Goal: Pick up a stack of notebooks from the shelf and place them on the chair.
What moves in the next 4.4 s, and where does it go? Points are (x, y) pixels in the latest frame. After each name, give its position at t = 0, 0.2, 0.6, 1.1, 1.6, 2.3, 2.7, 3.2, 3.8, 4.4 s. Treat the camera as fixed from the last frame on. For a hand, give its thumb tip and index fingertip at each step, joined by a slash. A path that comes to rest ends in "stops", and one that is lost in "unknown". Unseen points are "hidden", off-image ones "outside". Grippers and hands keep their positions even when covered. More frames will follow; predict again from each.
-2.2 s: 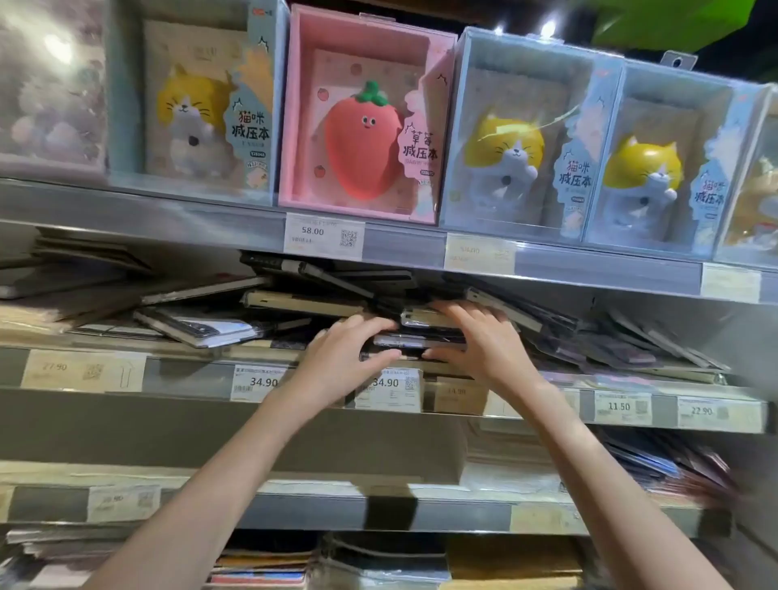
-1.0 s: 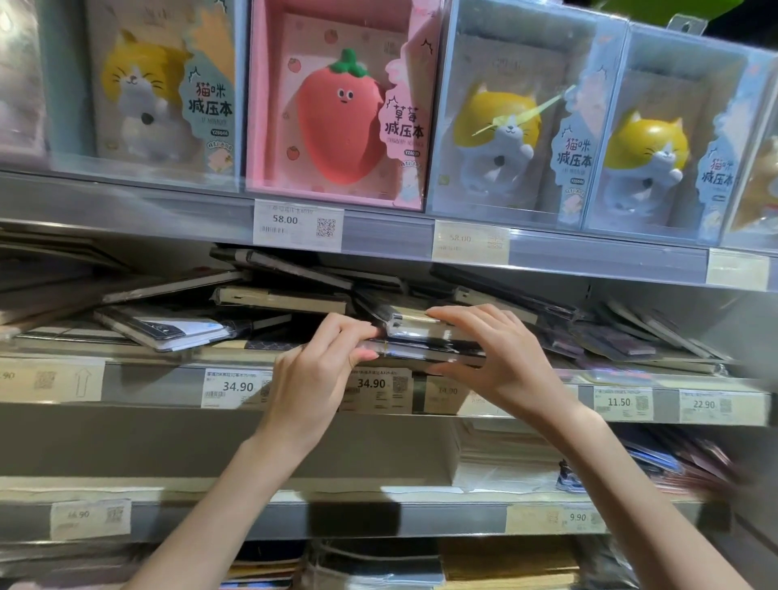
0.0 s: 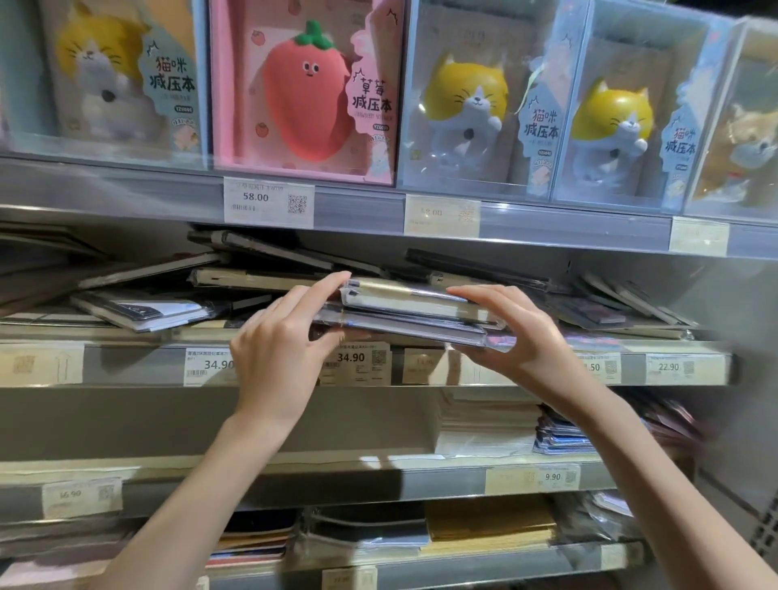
dark checkered notebook with tan band: (419, 300) (417, 309) (424, 312) (432, 314) (412, 340) (384, 383) (387, 397) (348, 502) outside outside
green cartoon notebooks with white band: (404, 328) (406, 345) (427, 350) (435, 351) (425, 420) (391, 506) (406, 538) outside outside outside
left hand: (334, 336)/(339, 271) (329, 350)/(341, 267) (363, 363)/(404, 292) (357, 364)/(397, 298) (352, 426)/(389, 359) (336, 476)/(345, 400) (389, 491)/(358, 406) outside/(317, 504) outside outside
right hand: (459, 348)/(449, 288) (464, 364)/(451, 298) (467, 361)/(455, 299) (465, 351)/(454, 286) (457, 322)/(449, 300) (411, 330)/(418, 300) (414, 332)/(422, 300) (387, 388)/(394, 352) outside outside

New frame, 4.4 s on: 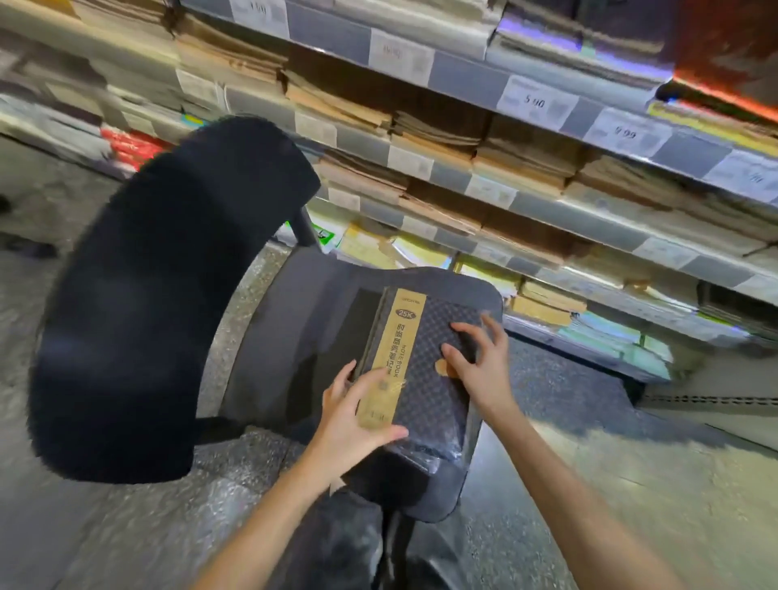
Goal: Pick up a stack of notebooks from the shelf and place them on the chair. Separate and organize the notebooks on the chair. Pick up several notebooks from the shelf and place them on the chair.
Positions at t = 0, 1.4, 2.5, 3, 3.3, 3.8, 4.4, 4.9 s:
dark checkered notebook with tan band: (423, 371) (445, 360) (461, 370) (461, 370) (461, 370) hidden hidden hidden
green cartoon notebooks with white band: (416, 457) (334, 351) (331, 365) (331, 365) (331, 365) hidden hidden hidden
left hand: (406, 428)/(394, 371) (281, 362)/(284, 344) (364, 319)/(376, 304) (444, 157)/(456, 132) outside unknown
right hand: (442, 345)/(450, 324) (460, 362)/(463, 326) (477, 345)/(477, 324) (582, 238)/(584, 201) outside unknown

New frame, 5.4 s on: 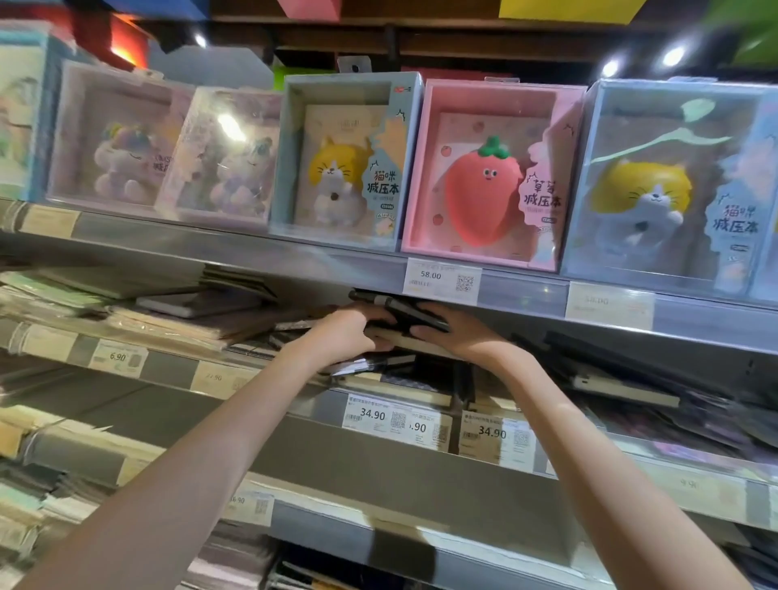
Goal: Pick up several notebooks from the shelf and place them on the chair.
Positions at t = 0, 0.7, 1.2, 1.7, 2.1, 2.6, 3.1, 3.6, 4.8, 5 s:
dark checkered notebook with tan band: (411, 343) (411, 343) (431, 349) (429, 345) (426, 325) (435, 360) (430, 338) (422, 321) outside outside
green cartoon notebook with white band: (404, 309) (420, 310) (490, 347) (537, 374) (535, 362) (546, 379) (552, 369) (571, 355) outside outside
left hand: (393, 347)/(399, 322) (354, 320)/(359, 319) (413, 353)/(403, 331) (446, 350)/(452, 324) (442, 326)/(428, 320) (449, 396)/(465, 356) (452, 354)/(467, 327) (405, 304)/(439, 261) outside outside
right hand: (410, 327)/(417, 299) (428, 319)/(427, 286) (537, 362)/(515, 330) (602, 412)/(580, 366) (597, 405)/(580, 368) (571, 398)/(566, 365) (572, 388)/(568, 358) (604, 372)/(601, 341) outside outside

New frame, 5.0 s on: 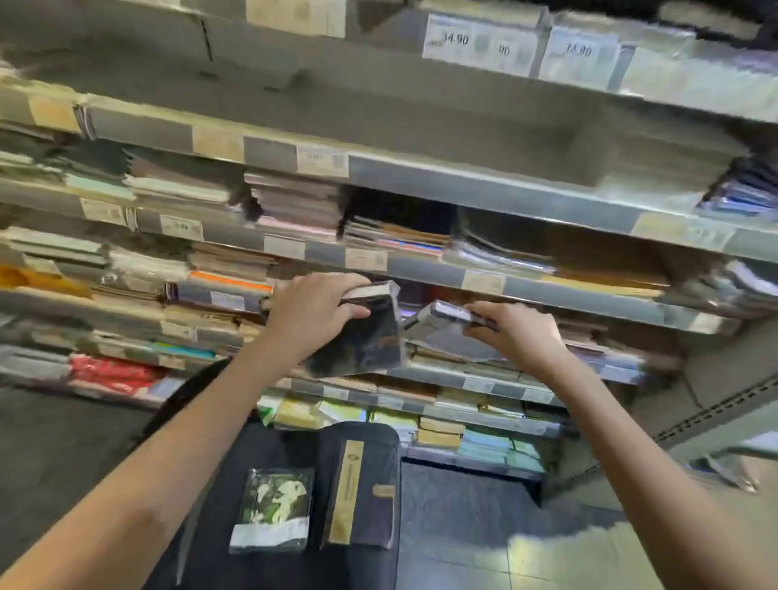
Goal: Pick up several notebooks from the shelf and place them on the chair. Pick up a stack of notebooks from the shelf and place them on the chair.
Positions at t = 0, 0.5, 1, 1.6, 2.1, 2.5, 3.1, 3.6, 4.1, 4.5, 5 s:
dark checkered notebook with tan band: (349, 330) (338, 449) (359, 447) (359, 470) (358, 457) (358, 457) (348, 467) (346, 458) stops
green cartoon notebook with white band: (450, 330) (420, 435) (438, 435) (408, 454) (380, 476) (318, 468) (273, 497) stops
left hand: (371, 301)/(374, 272) (352, 431)/(351, 412) (366, 476)/(380, 452) (379, 487)/(367, 463) (373, 471)/(376, 461) (303, 490)/(303, 480) (254, 533)/(241, 503) (257, 537)/(248, 506) (278, 516)/(280, 490) (301, 470)/(307, 453) (336, 386)/(340, 373)
right hand: (462, 321)/(459, 309) (431, 435)/(433, 431) (449, 438)/(448, 423) (415, 460)/(410, 445) (383, 485)/(381, 457) (371, 497)/(373, 468) (365, 533)/(357, 487) (379, 526)/(362, 483) (375, 503)/(370, 477) (377, 470)/(382, 465) (393, 382)/(392, 370)

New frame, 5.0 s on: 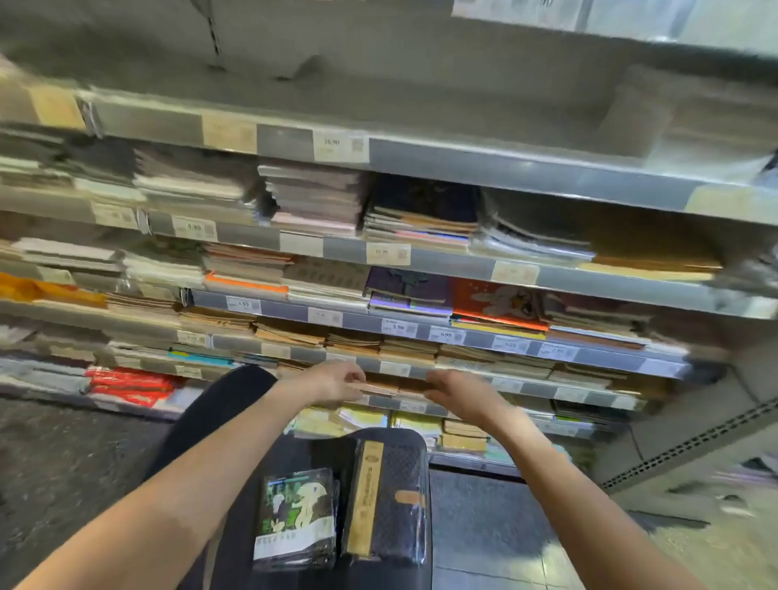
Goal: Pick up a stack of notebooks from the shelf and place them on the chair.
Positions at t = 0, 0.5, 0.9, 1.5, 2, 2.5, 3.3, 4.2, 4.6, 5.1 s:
left hand: (364, 395)/(366, 381) (419, 257)/(424, 249) (481, 62)/(486, 53) outside outside outside outside outside outside outside
right hand: (424, 388)/(421, 375) (482, 250)/(479, 236) (565, 62)/(565, 64) outside outside outside outside outside outside outside

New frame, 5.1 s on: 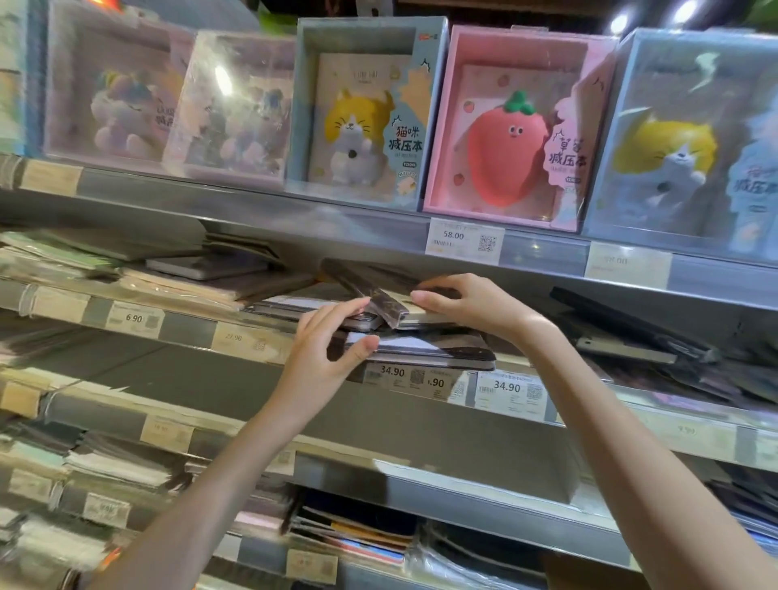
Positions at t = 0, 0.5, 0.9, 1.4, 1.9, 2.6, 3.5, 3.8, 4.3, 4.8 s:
brown notebook with gold flower pattern: (395, 298) (388, 297) (397, 297) (405, 315) (402, 343) (262, 535) outside outside outside outside
green cartoon notebook with white band: (310, 309) (307, 311) (302, 314) (294, 327) (283, 341) (136, 507) outside outside outside outside
dark wrapped notebooks with pale band: (423, 349) (427, 353) (430, 357) (422, 400) (431, 440) outside outside outside outside outside
left hand: (380, 335)/(374, 295) (374, 328)/(337, 292) (397, 302)/(355, 301) (373, 369)/(334, 341) (381, 417)/(326, 371) outside/(162, 558) outside outside outside outside
right hand: (408, 290)/(410, 292) (412, 299)/(415, 289) (407, 301)/(416, 289) (418, 303)/(430, 269) (405, 315)/(422, 259) (310, 487)/(327, 401) outside outside outside outside

